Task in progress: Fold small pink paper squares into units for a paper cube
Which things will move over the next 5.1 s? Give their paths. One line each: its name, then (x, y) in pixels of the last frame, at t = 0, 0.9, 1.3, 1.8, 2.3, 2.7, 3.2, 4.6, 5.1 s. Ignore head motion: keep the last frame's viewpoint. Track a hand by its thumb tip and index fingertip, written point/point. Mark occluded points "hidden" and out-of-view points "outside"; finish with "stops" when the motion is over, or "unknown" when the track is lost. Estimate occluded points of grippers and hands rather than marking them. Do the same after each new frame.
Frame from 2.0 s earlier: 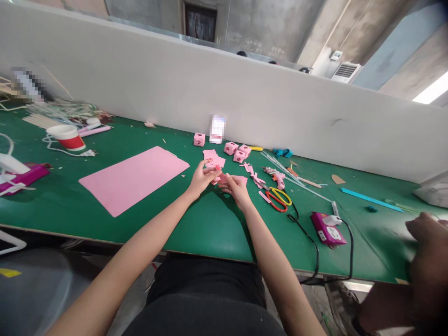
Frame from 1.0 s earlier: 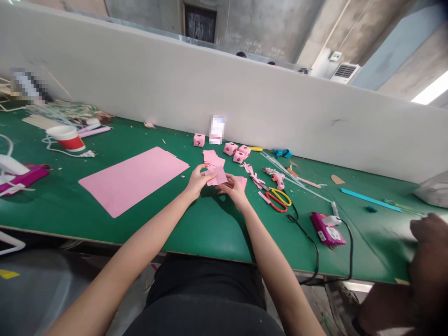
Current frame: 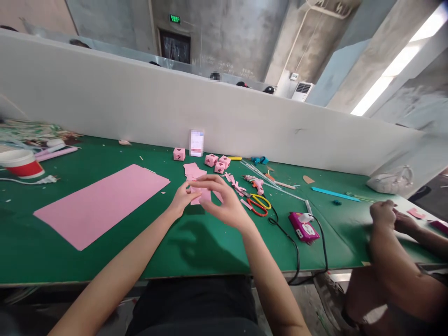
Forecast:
right hand: (199, 204)/(193, 192) (204, 191)/(209, 197) (205, 190)/(211, 184) (206, 189)/(209, 190) (205, 190)/(205, 191) stops

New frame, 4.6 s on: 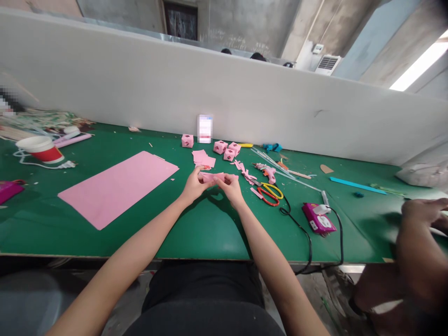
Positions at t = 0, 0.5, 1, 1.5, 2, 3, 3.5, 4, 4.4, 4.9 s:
left hand: (217, 182)/(208, 168) (216, 179)/(206, 168) (215, 179)/(205, 166) (215, 179)/(207, 169) (215, 181)/(205, 169) (208, 180)/(205, 169) (215, 180)/(209, 169) (212, 182)/(211, 171) stops
right hand: (214, 177)/(215, 181) (214, 179)/(215, 182) (215, 178)/(216, 183) (219, 176)/(220, 181) (216, 181)/(216, 180) (217, 183)/(219, 187) (214, 182)/(216, 185) (216, 182)/(218, 184) (220, 180)/(220, 182) (227, 180)/(227, 181)

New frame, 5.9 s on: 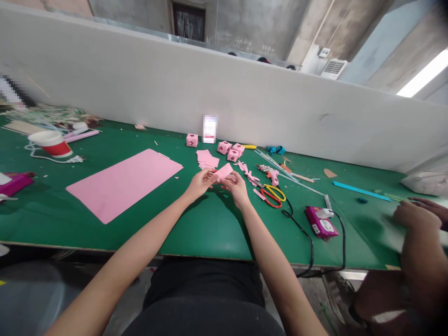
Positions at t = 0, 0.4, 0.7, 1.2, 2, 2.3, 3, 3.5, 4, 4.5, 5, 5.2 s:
small pink paper square: (223, 173) (221, 175) (220, 176) (219, 176) (218, 176) (217, 178) (227, 173) (215, 177) (214, 177) (215, 177) (213, 178) (214, 181)
left hand: (218, 176)/(216, 173) (218, 181)/(215, 177) (219, 181)/(216, 175) (220, 183)/(215, 177) (217, 183)/(216, 174) (214, 183)/(215, 169) (211, 172)/(204, 164) (215, 172)/(208, 168) stops
right hand: (220, 179)/(226, 173) (219, 180)/(227, 173) (219, 180)/(225, 176) (221, 180)/(226, 175) (220, 179)/(224, 173) (218, 182)/(221, 184) (225, 175)/(229, 177) (211, 181)/(214, 179) (217, 178)/(215, 180) (219, 177)/(220, 179) (217, 179)/(219, 178) (220, 177)/(222, 177)

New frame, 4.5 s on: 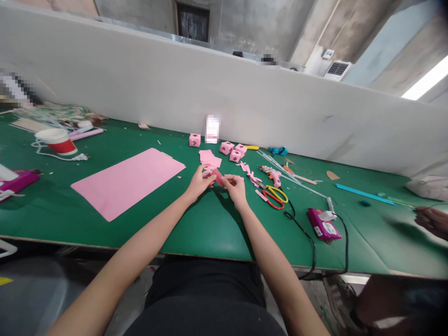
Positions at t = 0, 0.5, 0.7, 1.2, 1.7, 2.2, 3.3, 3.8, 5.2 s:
right hand: (221, 177)/(222, 179) (220, 179)/(222, 178) (223, 177)/(225, 177) (224, 179)/(221, 176) (221, 177)/(221, 178) (223, 177)/(222, 176) (221, 178)/(221, 181) (223, 177)/(222, 179) (215, 182)/(217, 188)

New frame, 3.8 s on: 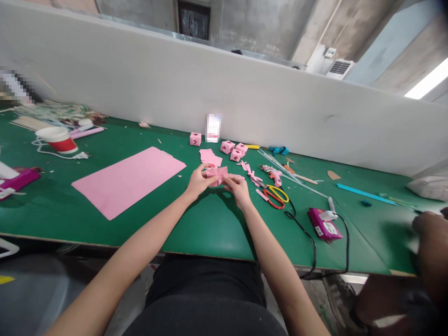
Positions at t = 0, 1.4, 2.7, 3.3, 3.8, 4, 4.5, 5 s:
small pink paper square: (218, 175) (216, 178) (216, 180) (217, 181) (217, 181) (218, 183) (220, 186) (220, 187)
left hand: (219, 178)/(213, 167) (217, 180)/(213, 168) (217, 181)/(213, 169) (217, 182)/(213, 169) (217, 182)/(213, 169) (219, 184)/(216, 170) (219, 186)/(219, 171) (220, 187)/(220, 172)
right hand: (223, 176)/(223, 178) (216, 181)/(218, 188) (223, 176)/(224, 180) (223, 176)/(225, 185) stops

